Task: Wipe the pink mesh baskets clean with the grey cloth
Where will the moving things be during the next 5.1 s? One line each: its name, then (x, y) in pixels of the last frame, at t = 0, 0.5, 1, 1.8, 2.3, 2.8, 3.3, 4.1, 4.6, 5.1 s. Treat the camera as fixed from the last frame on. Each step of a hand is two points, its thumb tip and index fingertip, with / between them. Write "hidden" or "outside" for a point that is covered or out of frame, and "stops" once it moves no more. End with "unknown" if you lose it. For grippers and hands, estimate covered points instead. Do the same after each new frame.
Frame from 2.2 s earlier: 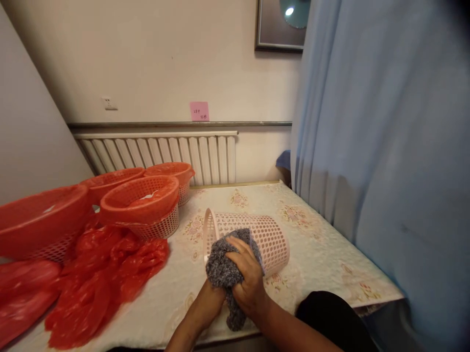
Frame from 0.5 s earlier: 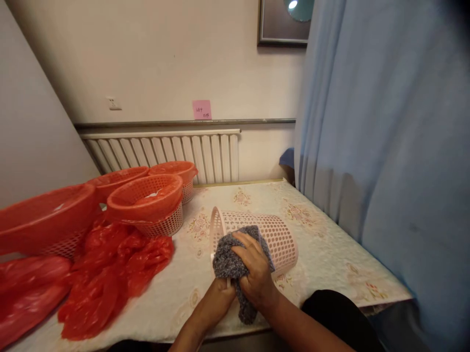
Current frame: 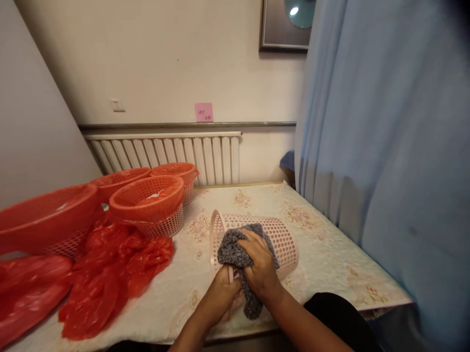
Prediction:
grey cloth: (242, 255) (279, 237) (234, 263) (267, 242) (253, 250) (244, 257) (273, 239) (246, 254) (257, 245) (256, 246)
left hand: (245, 278)/(247, 257) (239, 270)/(241, 249) (238, 282)/(243, 265) (246, 278)/(248, 251) (243, 274)/(247, 251) (254, 300)/(260, 277) (246, 280)/(249, 253) (252, 295)/(258, 275) (249, 276)/(250, 249) (245, 271)/(246, 245)
right hand: (250, 261)/(234, 242) (285, 229)/(279, 217) (243, 275)/(226, 254) (271, 238)/(260, 223) (259, 249)/(247, 233) (254, 259)/(239, 241) (277, 233)/(268, 220) (255, 257)/(240, 237) (266, 243)/(252, 226) (263, 246)/(252, 230)

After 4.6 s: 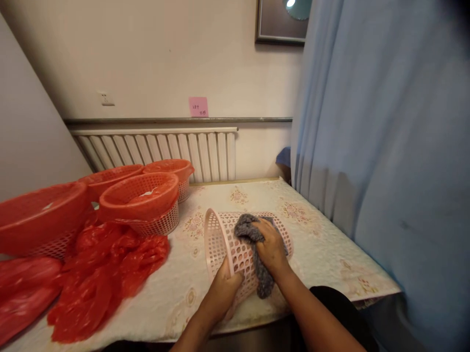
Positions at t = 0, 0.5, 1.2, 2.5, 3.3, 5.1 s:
grey cloth: (254, 242) (253, 244) (241, 254) (240, 257) (279, 232) (238, 275)
left hand: (246, 274)/(246, 246) (242, 269)/(243, 243) (248, 287)/(251, 262) (247, 300)/(255, 274) (243, 276)/(244, 246) (249, 332)/(259, 308)
right hand: (263, 240)/(249, 224) (260, 243)/(249, 227) (250, 256)/(234, 239) (249, 260)/(233, 242) (284, 226)/(278, 214) (246, 267)/(232, 252)

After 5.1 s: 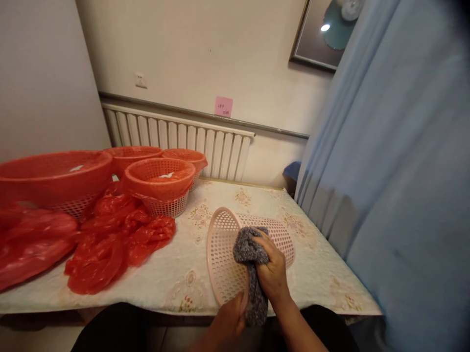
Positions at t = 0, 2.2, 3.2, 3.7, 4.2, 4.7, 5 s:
pink mesh basket: (247, 251) (245, 261) (237, 252) (237, 252) (236, 251) (241, 251) (240, 258)
grey cloth: (251, 260) (268, 260) (255, 229) (253, 230) (259, 277) (265, 230) (235, 239)
right hand: (258, 255)/(249, 240) (269, 255)/(273, 233) (254, 233)/(247, 229) (257, 230)/(251, 225) (268, 265)/(267, 259) (267, 231)/(263, 229) (238, 234)/(236, 235)

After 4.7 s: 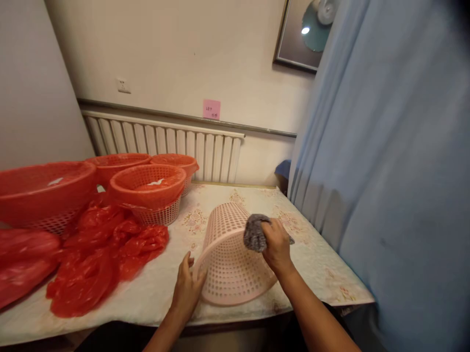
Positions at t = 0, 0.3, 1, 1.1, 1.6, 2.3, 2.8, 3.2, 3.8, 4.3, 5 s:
pink mesh basket: (235, 254) (234, 262) (234, 257) (233, 257) (222, 261) (230, 259) (231, 254) (221, 258) (229, 257) (227, 257) (225, 259)
grey cloth: (258, 232) (228, 243) (271, 248) (276, 252) (260, 285) (235, 236) (265, 275) (266, 245) (250, 234) (268, 265) (254, 239)
left hand: (201, 267)/(191, 252) (212, 250)/(221, 233) (206, 262)/(219, 241) (206, 263)/(217, 241) (184, 272)/(187, 253) (205, 254)/(214, 232) (199, 257)/(206, 237) (187, 267)/(184, 251) (201, 262)/(214, 239) (196, 267)/(206, 243) (193, 265)/(198, 248)
right hand: (260, 233)/(256, 230) (231, 238)/(229, 239) (273, 250)/(272, 242) (275, 254)/(275, 248) (263, 276)/(263, 270) (247, 232)/(243, 234) (268, 266)/(268, 260) (265, 243)/(265, 238) (258, 236)/(254, 232) (267, 260)/(269, 254) (261, 243)/(259, 241)

